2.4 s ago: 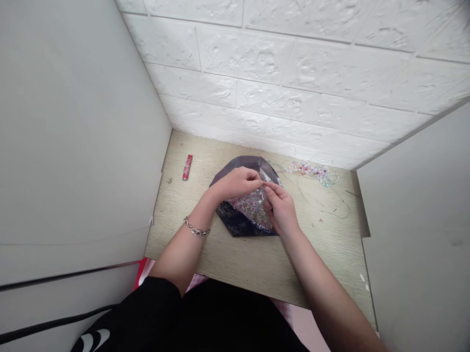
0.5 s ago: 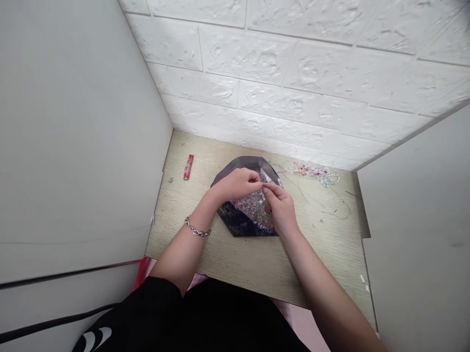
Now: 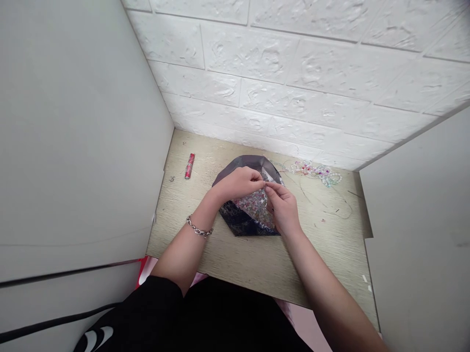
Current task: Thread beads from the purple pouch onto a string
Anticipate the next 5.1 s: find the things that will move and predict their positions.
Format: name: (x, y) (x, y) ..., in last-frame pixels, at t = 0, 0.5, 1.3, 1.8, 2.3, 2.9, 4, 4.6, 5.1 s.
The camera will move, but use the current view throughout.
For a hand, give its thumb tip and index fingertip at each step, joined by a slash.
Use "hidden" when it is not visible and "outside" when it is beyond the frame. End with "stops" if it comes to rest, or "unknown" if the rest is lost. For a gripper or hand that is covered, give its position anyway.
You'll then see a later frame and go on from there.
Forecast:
left hand: (265, 184)/(255, 192) (267, 185)/(260, 194) (274, 181)/(265, 191) (275, 181)/(266, 190) (274, 183)/(268, 191) (274, 185)/(266, 194) (274, 184)/(265, 193) (274, 184)/(262, 192) (269, 186)/(263, 195)
right hand: (267, 188)/(264, 185) (268, 189)/(266, 186) (271, 188)/(268, 181) (273, 186)/(272, 183) (278, 184)/(276, 182) (277, 184)/(275, 182) (275, 185)/(272, 183) (275, 186)/(271, 183) (270, 190)/(267, 186)

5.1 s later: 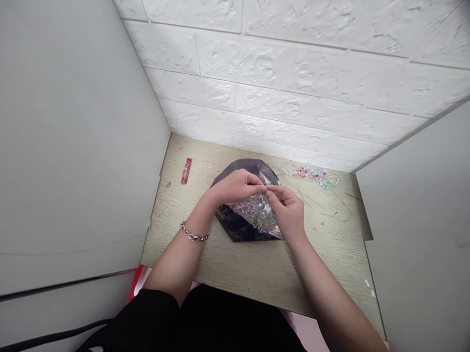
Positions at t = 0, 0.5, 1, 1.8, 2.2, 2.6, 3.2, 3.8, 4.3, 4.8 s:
thin string with clear beads: (264, 200) (265, 199) (264, 198) (265, 199) (264, 199) (263, 199) (263, 199) (263, 199) (263, 195) (262, 191)

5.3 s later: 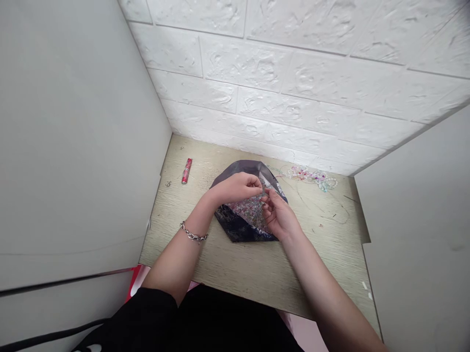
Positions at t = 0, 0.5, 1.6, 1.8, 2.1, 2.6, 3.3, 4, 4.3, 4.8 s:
left hand: (262, 192)/(260, 196) (263, 198)/(260, 204) (260, 201)/(255, 207) (260, 201)/(255, 206) stops
right hand: (270, 189)/(266, 190) (266, 192)/(265, 194) stops

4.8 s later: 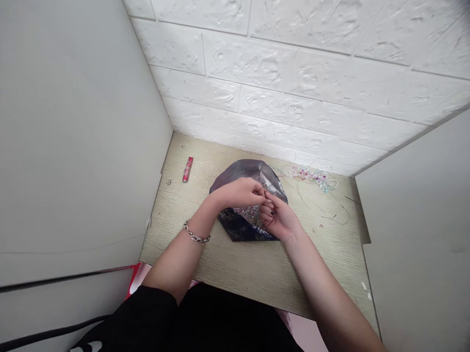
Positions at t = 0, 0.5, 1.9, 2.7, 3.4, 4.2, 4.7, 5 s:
thin string with clear beads: (264, 199) (264, 200) (264, 199) (278, 195) (277, 195) (274, 195) stops
left hand: (265, 200)/(258, 206) (264, 201)/(257, 206) (261, 201)/(256, 206) (279, 192)/(273, 200) (280, 185)/(277, 189) (275, 184)/(270, 191) (265, 179)/(264, 190) (273, 180)/(266, 190)
right hand: (265, 194)/(266, 194) (265, 194)/(265, 193) (266, 192)/(266, 191) (285, 185)/(281, 183) (289, 184)/(279, 185) (281, 190)/(278, 185) stops

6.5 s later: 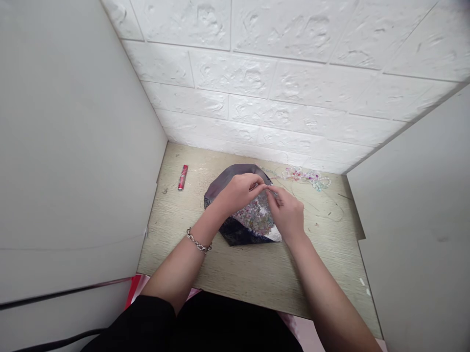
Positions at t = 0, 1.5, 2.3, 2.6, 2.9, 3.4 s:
right hand: (269, 194)/(266, 189) (268, 194)/(267, 190) (270, 193)/(269, 190) (270, 193)/(268, 190) (269, 193)/(267, 191) (265, 200)/(263, 199)

